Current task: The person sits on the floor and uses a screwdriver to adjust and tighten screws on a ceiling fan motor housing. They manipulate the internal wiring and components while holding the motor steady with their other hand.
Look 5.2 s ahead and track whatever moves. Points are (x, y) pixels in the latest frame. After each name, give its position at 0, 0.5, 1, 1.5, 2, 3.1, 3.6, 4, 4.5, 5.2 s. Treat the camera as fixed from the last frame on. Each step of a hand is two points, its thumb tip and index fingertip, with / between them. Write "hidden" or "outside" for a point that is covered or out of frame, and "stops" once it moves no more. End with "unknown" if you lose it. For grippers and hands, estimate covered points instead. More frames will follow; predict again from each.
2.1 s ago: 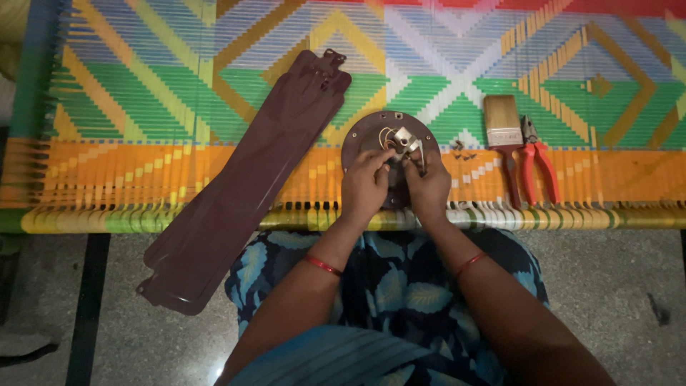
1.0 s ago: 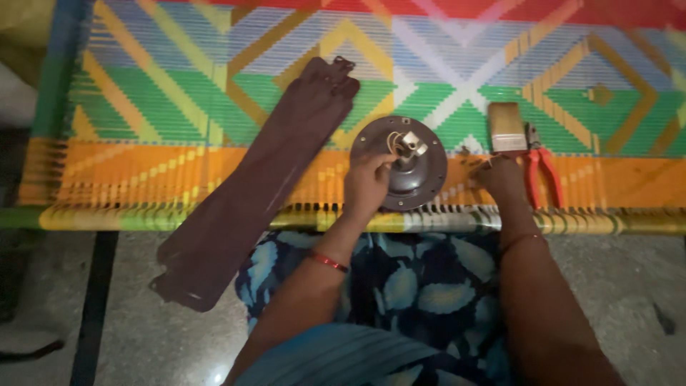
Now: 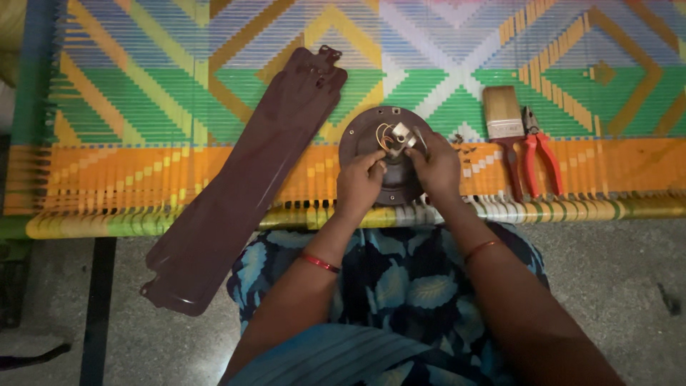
black-handled screwdriver: (427, 149) (434, 152) (430, 151) (435, 152) (430, 152) (424, 130) (419, 134) (416, 134) (425, 139) (403, 120)
white cylindrical capacitor with wires: (402, 131) (404, 131) (401, 131) (392, 133) (386, 135) (386, 140) (382, 138) stops
left hand: (380, 163)/(382, 153) (383, 162)/(385, 153) (386, 165)/(390, 155) (400, 176)/(401, 161) (374, 149)/(373, 137) (381, 150)/(381, 137) (379, 149)/(376, 126) (382, 149)/(378, 132) (385, 150)/(377, 133) (385, 150)/(374, 138)
right hand: (409, 152)/(417, 129) (412, 152)/(420, 131) (412, 150)/(418, 126) (420, 146)/(423, 135) (413, 146)/(410, 143) (415, 119)/(400, 126) (400, 128)/(397, 131) (396, 130)/(390, 126) (411, 134)/(402, 130) (380, 134)/(377, 129)

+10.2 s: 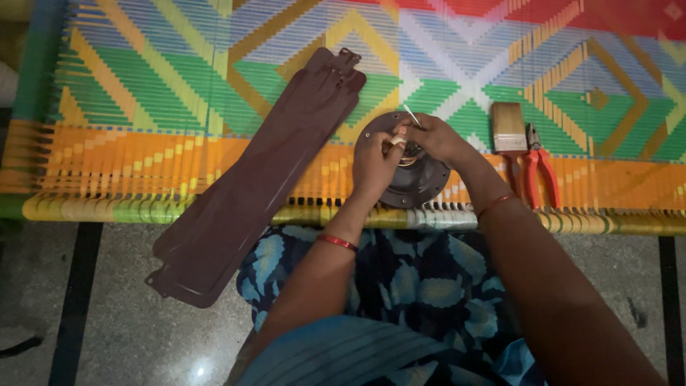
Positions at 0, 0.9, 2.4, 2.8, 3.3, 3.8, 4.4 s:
black-handled screwdriver: (420, 127) (422, 128) (426, 125) (426, 124) (424, 124) (445, 140) (442, 181)
left hand: (403, 143)/(392, 143) (389, 139)/(389, 156) (401, 143)/(393, 139) (401, 152)/(395, 140) (401, 145)/(385, 144) (397, 144)/(390, 135) (389, 146)/(390, 136)
right hand: (400, 129)/(398, 131) (399, 132)/(398, 133) (404, 130)/(403, 129) (405, 129)/(403, 129) (402, 129)/(402, 129) (425, 127)/(426, 136) (428, 175)/(419, 175)

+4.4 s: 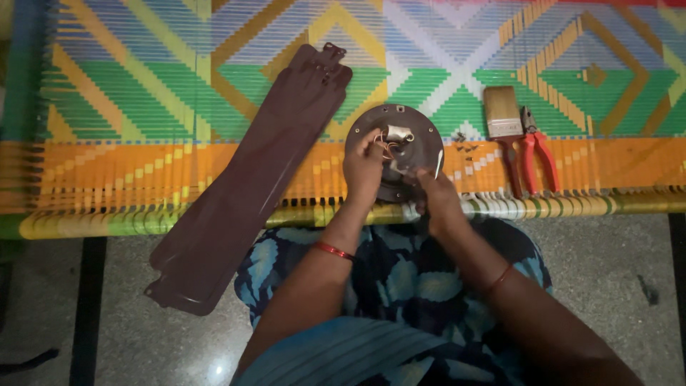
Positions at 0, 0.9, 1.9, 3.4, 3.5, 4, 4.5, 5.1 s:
black-handled screwdriver: (436, 177) (421, 180) (447, 155) (463, 146) (465, 146) (453, 149) (440, 156) (438, 155)
white cylindrical capacitor with wires: (398, 133) (412, 134) (415, 120) (400, 126) (400, 126) (394, 132) (389, 132) (379, 138)
left hand: (380, 145)/(381, 134) (391, 158)/(375, 135) (378, 155)/(376, 130) (391, 163)/(396, 159) (396, 167)/(403, 161) (390, 149)/(395, 142) (384, 160)/(400, 138) (381, 157)/(389, 143)
right hand: (421, 172)/(413, 173) (407, 182)/(402, 170) (428, 159)/(428, 127) (467, 141)/(465, 128) (469, 140)/(464, 128) (453, 142)/(446, 135) (423, 155)/(427, 142) (420, 154)/(424, 142)

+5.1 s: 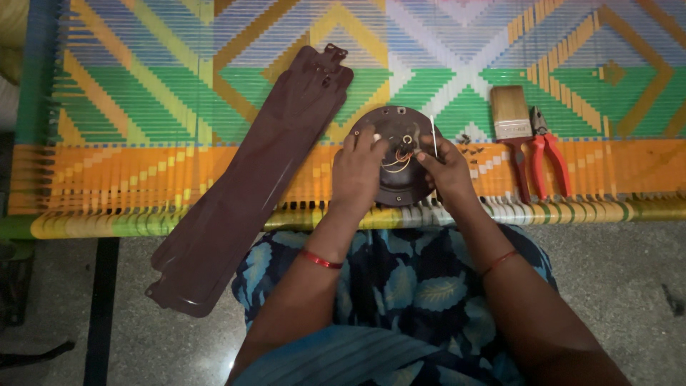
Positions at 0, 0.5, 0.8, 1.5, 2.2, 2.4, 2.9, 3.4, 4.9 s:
white cylindrical capacitor with wires: (376, 139) (383, 169) (385, 169) hidden hidden hidden (384, 148) (392, 142) (392, 144)
left hand: (376, 158)/(384, 144) (373, 174)/(389, 158) (388, 181)/(391, 152) (406, 175)/(401, 157) (397, 158)/(399, 153) (398, 158)/(399, 154) (407, 164)/(399, 154) (406, 162)/(400, 155) (409, 169)/(407, 152)
right hand: (418, 156)/(423, 142) (425, 155)/(427, 140) (421, 160)/(425, 144) (418, 166)/(422, 144) (418, 159)/(423, 144) (418, 158)/(423, 144) (422, 154)/(423, 144) (427, 157)/(427, 147) (415, 171)/(418, 165)

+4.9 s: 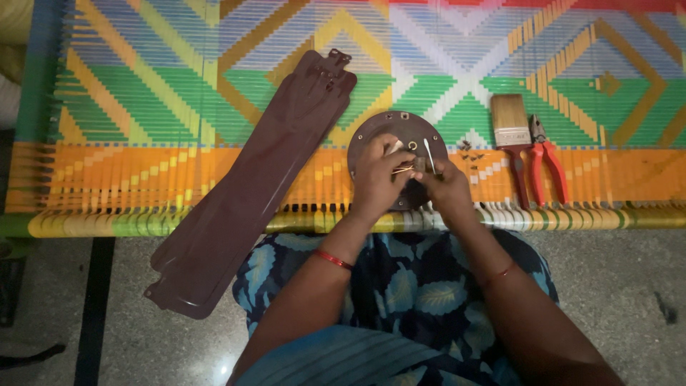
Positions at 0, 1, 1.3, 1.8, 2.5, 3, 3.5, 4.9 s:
black-handled screwdriver: (434, 172) (434, 168) (434, 164) (455, 178) (469, 165) (495, 143) (469, 158) (449, 169)
right hand: (417, 174)/(419, 168) (421, 161)/(417, 157) (421, 163)/(418, 148) (442, 173)/(459, 145) (478, 160)/(468, 133) (487, 147)/(487, 147) (466, 162)/(494, 137) (447, 179)/(475, 156)

